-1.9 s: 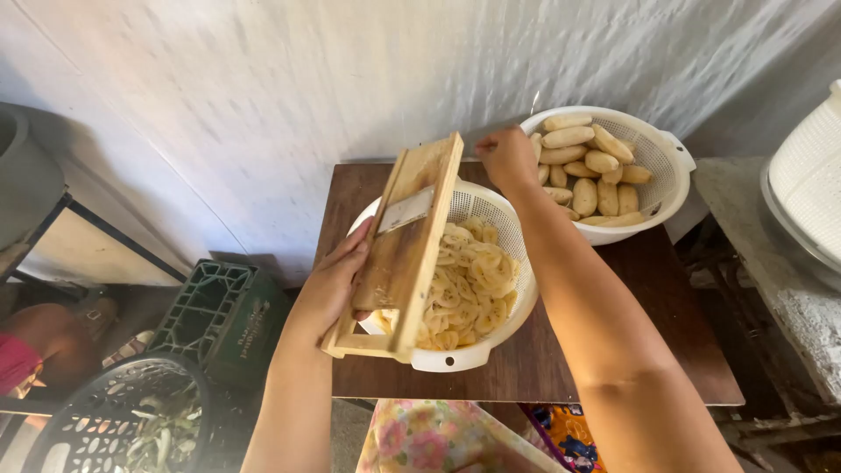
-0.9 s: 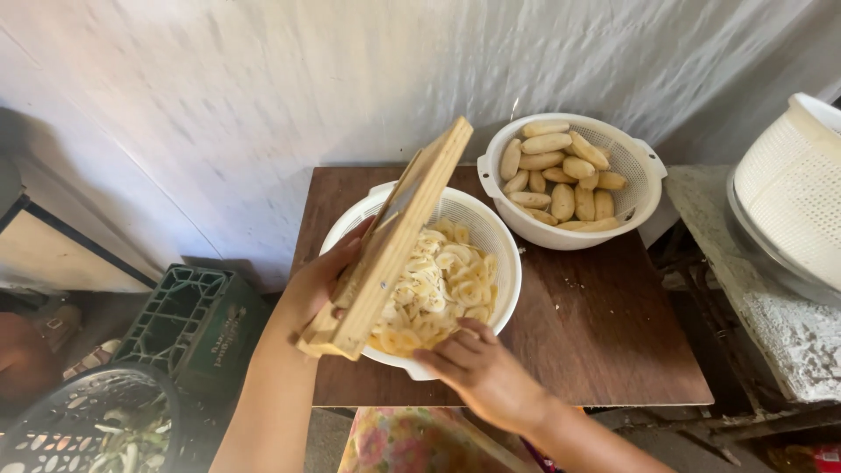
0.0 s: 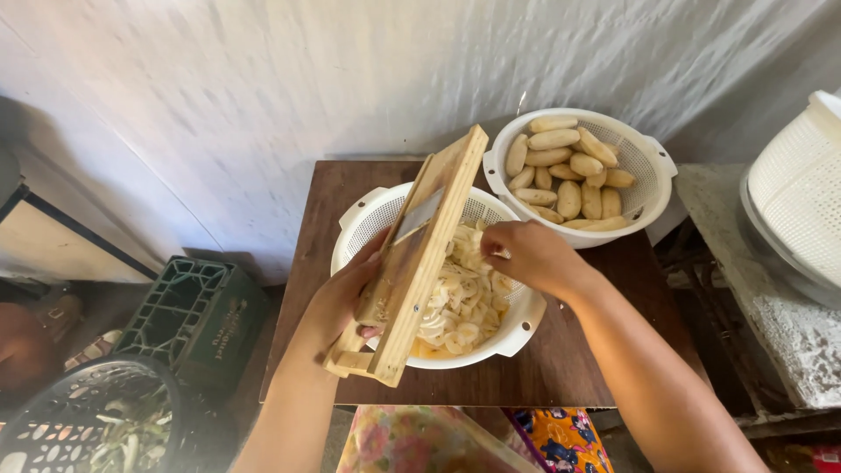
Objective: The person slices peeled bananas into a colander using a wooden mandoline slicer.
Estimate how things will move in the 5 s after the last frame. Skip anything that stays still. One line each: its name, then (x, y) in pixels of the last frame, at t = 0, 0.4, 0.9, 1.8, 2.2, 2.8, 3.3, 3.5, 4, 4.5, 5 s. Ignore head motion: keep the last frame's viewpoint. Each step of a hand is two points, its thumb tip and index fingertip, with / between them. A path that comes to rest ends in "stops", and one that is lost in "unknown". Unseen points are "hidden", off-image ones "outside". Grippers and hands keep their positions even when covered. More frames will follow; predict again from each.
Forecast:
wooden mandoline slicer: (411, 252) (421, 258) (439, 251) (473, 265) (478, 265) (484, 263) (456, 261) (468, 265) (472, 276) (470, 276) (464, 271)
peeled banana: hidden hidden hidden hidden hidden hidden hidden hidden hidden (543, 139) (506, 287)
left hand: (377, 259)/(401, 226) (392, 272)/(412, 251) (429, 280)/(448, 276) (451, 287)/(451, 272) (458, 290)/(450, 267) (466, 294)/(444, 268) (439, 275)/(433, 267) (450, 276)/(442, 263) (449, 285)/(436, 267) (454, 277)/(428, 245) (444, 286)/(421, 254)
right hand: (492, 260)/(491, 252) (502, 260)/(494, 251) (507, 257)/(500, 248) (493, 276)/(480, 276) (503, 272)/(485, 271) (504, 260)/(503, 229) (574, 202)/(575, 181) (558, 201)/(555, 187) (553, 187)/(547, 178) (535, 149)/(549, 140) (502, 296)/(508, 267)

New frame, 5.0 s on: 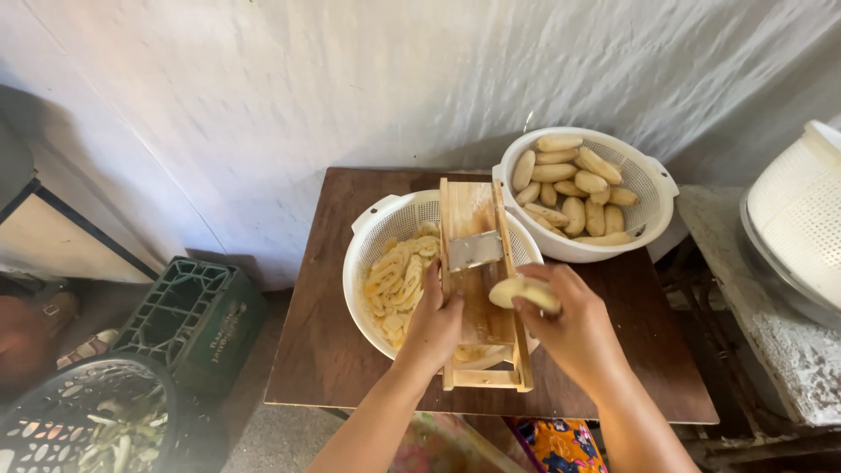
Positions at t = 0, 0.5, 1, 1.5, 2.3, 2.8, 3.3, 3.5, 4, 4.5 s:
peeled banana: (523, 294) (504, 244) (498, 239) (494, 236) (493, 291) (498, 301) (499, 304) (490, 230) (493, 251) (495, 279)
right hand: (519, 303)/(526, 274) (506, 254)/(510, 229) (499, 248)/(502, 223) (493, 243)/(497, 218) (496, 303)/(500, 279) (501, 321)/(503, 291) (501, 327)/(506, 293) (489, 242)/(497, 218) (492, 261)/(499, 244) (495, 290)/(498, 268)

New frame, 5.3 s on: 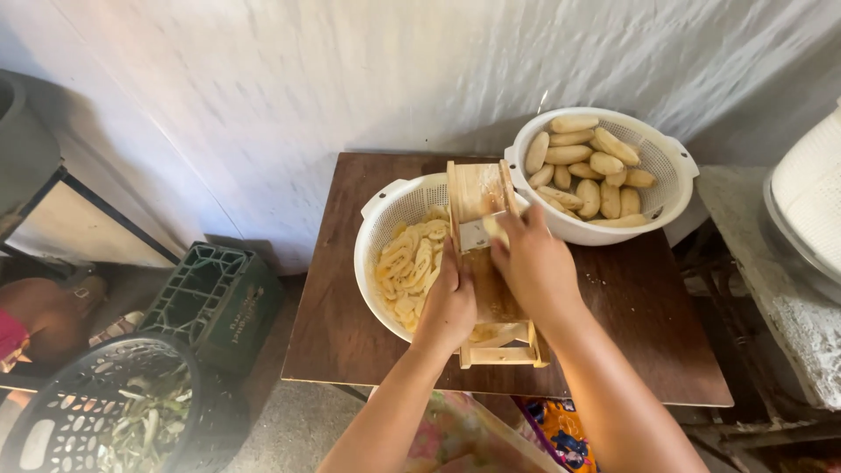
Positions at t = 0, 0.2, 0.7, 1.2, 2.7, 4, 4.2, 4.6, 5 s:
peeled banana: (495, 230) (506, 280) (507, 276) (500, 265) (495, 276) (500, 213) (503, 255) (496, 205) (500, 247)
right hand: (495, 241)/(503, 222) (507, 292)/(514, 273) (508, 289)/(509, 265) (502, 285)/(503, 257) (495, 303)/(500, 271) (502, 229)/(500, 199) (505, 278)/(501, 241) (497, 227)/(496, 196) (503, 265)/(499, 232)

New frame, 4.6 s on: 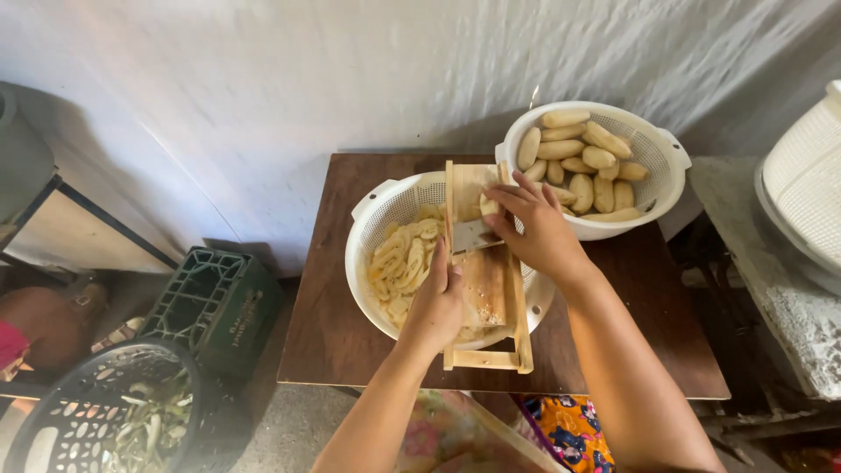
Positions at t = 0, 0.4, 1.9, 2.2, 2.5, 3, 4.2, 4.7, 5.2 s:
peeled banana: (489, 205) (493, 247) (503, 272) (496, 207) (499, 285) (495, 275) (497, 266) (500, 242) (496, 213)
right hand: (490, 228)/(489, 197) (497, 265)/(493, 232) (508, 288)/(502, 259) (498, 227)/(494, 202) (505, 306)/(498, 275) (498, 291)/(492, 261) (501, 280)/(495, 251) (501, 256)/(496, 227) (496, 221)/(496, 197)

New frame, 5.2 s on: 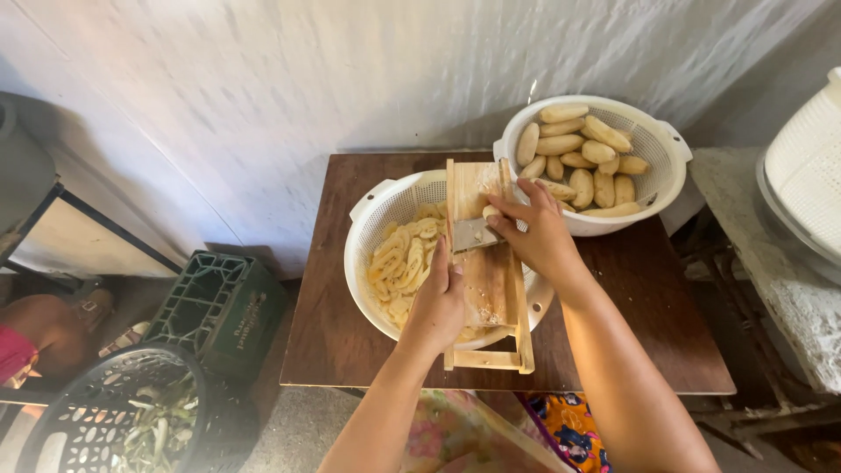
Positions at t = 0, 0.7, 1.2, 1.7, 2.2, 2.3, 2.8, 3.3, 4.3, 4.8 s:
wooden mandoline slicer: (482, 259) (485, 261) (484, 262) (486, 262) (482, 258) (482, 259) (483, 263) (489, 262) (453, 235) (400, 211)
peeled banana: (491, 213) (492, 234) (492, 260) (486, 243) (484, 243) (483, 244) (483, 248) hidden hidden hidden
left hand: (457, 268)/(437, 240) (461, 268)/(440, 240) (459, 270)/(440, 242) (461, 267)/(441, 239) (457, 270)/(438, 243) (459, 266)/(439, 238) (460, 268)/(439, 240) (463, 265)/(451, 236) (428, 241)/(409, 211) (367, 222)/(375, 205)
right hand: (492, 221)/(491, 197) (490, 240)/(492, 220) (496, 271)/(495, 248) (493, 245)/(494, 227) (489, 242)/(495, 231) (488, 237)/(492, 227) (489, 250)/(497, 242) (496, 201)/(507, 188) (445, 224)/(452, 215) (501, 134)/(503, 122)

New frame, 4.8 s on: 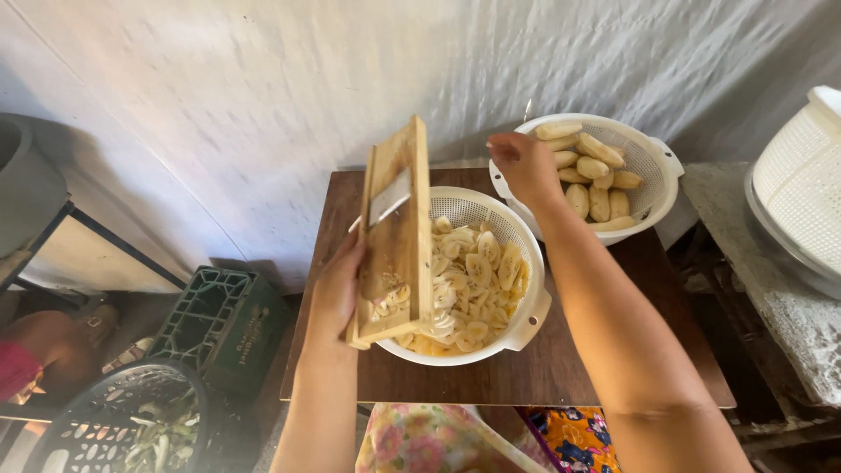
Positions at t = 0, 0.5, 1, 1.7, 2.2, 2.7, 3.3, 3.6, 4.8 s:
wooden mandoline slicer: (394, 231) (466, 271) (472, 278) (471, 280) (469, 276) (467, 273) (468, 274) (467, 271) (471, 277)
peeled banana: hidden hidden hidden (571, 206) (585, 169) (516, 269) (486, 279) (481, 227) (484, 242)
left hand: (361, 243)/(370, 226) (435, 280)/(427, 251) (443, 284)/(431, 257) (444, 283)/(432, 258) (443, 279)/(429, 254) (447, 286)/(424, 255) (442, 279)/(424, 253) (440, 280)/(425, 255) (446, 280)/(429, 249)
right hand: (492, 155)/(494, 143) (558, 219)/(559, 210) (561, 229)/(553, 225) (566, 184)/(553, 195) (608, 153)/(590, 166) (516, 286)/(512, 245) (483, 292)/(486, 262) (476, 240)/(485, 216) (477, 247)/(488, 228)

